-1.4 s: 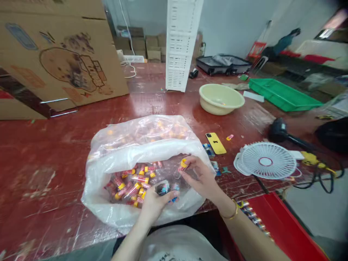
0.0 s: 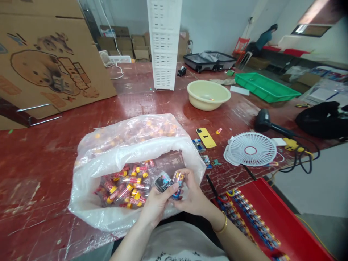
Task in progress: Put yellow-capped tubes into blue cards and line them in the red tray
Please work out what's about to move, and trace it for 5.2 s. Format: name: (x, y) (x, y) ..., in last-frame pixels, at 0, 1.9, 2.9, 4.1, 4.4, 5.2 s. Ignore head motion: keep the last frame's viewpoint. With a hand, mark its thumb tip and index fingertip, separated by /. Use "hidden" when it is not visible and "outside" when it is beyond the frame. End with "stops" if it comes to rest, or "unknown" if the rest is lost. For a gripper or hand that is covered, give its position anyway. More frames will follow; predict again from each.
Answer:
stack of blue cards: (164, 183) (190, 193) (141, 195) (156, 182) (157, 186) (162, 189)
yellow-capped tube: (178, 184) (283, 243) hidden hidden hidden hidden
yellow-capped tube: hidden hidden hidden (166, 183) (171, 182) (177, 186)
left hand: (178, 184)/(178, 180) (200, 191)/(192, 182) (150, 189)/(152, 188) (165, 175)/(171, 178) (168, 183)/(172, 182) (177, 189)/(177, 184)
right hand: (174, 200)/(180, 175) (282, 231)/(286, 232) (144, 172)/(140, 168) (163, 203)/(168, 173) (165, 197)/(172, 175) (180, 190)/(182, 181)

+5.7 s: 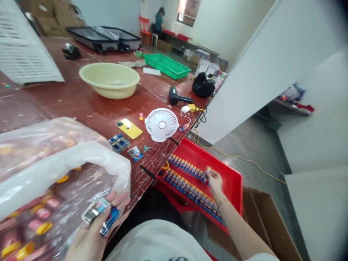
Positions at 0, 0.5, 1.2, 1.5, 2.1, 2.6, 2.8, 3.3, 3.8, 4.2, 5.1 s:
stack of blue cards: (101, 215) (108, 211) outside outside outside outside outside outside (27, 258) (53, 246) (107, 219)
yellow-capped tube: (208, 175) (212, 183) hidden hidden hidden hidden hidden hidden hidden hidden hidden
yellow-capped tube: hidden hidden hidden (44, 223) (15, 228) (17, 239) (30, 253) (59, 231) (59, 233) (83, 219) (216, 185)
left hand: (115, 204)/(114, 193) (119, 202)/(117, 192) (42, 256)/(56, 248) outside (44, 249)/(51, 258) (45, 250)/(46, 255) (32, 245)/(58, 229) (42, 245)/(57, 229) (48, 242)/(62, 226) (62, 232)/(81, 220) (117, 207)/(111, 201)
right hand: (207, 168)/(209, 168) (213, 177)/(215, 177) (89, 200)/(81, 201) (42, 225)/(33, 223) (25, 230)/(24, 218) (14, 241)/(27, 222) outside/(34, 235) (65, 255)/(53, 221) outside/(53, 223) (84, 220)/(101, 202) (217, 179)/(218, 180)

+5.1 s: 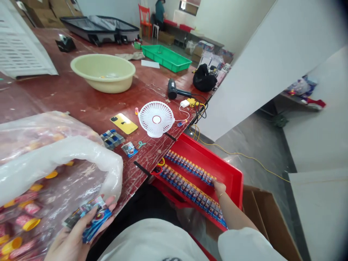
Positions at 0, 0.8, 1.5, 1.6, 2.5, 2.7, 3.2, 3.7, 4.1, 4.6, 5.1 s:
stack of blue cards: (90, 218) outside outside outside (22, 259) (24, 259) (26, 255) outside (23, 256) (22, 259) (40, 249)
yellow-capped tube: hidden hidden (10, 210) (4, 215) (13, 207) outside (32, 211) (30, 220) (52, 209) (52, 219) (60, 189)
left hand: (99, 207)/(97, 199) outside/(14, 256) (20, 245)/(38, 238) (13, 246)/(33, 244) (37, 245)/(42, 243) (49, 246)/(42, 242) (45, 239)/(52, 233) (30, 241)/(54, 231) (30, 234)/(58, 225) (30, 241)/(61, 232) (60, 244)/(64, 238)
right hand: (214, 177)/(216, 177) (20, 195)/outside (9, 217)/(25, 193) outside/(16, 197) outside/(16, 189) outside (14, 201)/(50, 190) (8, 217)/(44, 201) (23, 227)/(53, 208) (23, 239)/(54, 228) (43, 176)/(56, 179)

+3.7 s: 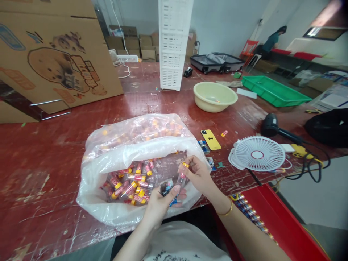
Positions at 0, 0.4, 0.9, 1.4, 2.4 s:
stack of blue cards: (169, 190) (169, 189) (171, 191) (176, 192) (175, 183)
yellow-capped tube: (183, 174) (189, 176) (187, 181) (198, 167) (186, 187)
left hand: (180, 186)/(180, 187) (178, 181)/(180, 185) (180, 186)/(183, 191) (188, 200)/(183, 196) (185, 176)/(190, 182)
right hand: (180, 167)/(186, 168) (181, 176)/(186, 174) (179, 182)/(183, 186) (195, 155)/(196, 159) (179, 211)/(185, 176)

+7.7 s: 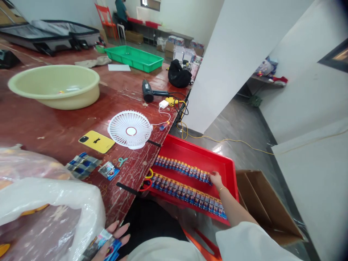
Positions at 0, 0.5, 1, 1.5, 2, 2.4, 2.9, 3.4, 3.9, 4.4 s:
right hand: (211, 170)/(214, 169) (107, 220)/(94, 220) outside outside outside outside outside outside outside outside

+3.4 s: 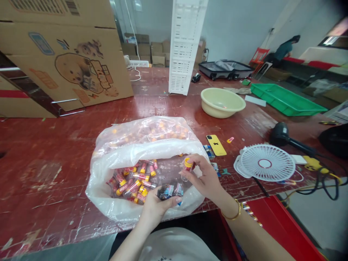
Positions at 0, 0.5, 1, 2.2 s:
stack of blue cards: (170, 192) (169, 194) (173, 189) (196, 200)
yellow-capped tube: (186, 168) (181, 183) (186, 186) (213, 197)
left hand: (181, 198)/(175, 199) (179, 186)/(183, 189) (185, 188)/(187, 190) (212, 203)/(209, 195)
right hand: (183, 172)/(188, 166) (183, 175)/(185, 174) (180, 200)/(186, 178) (204, 212)/(218, 179)

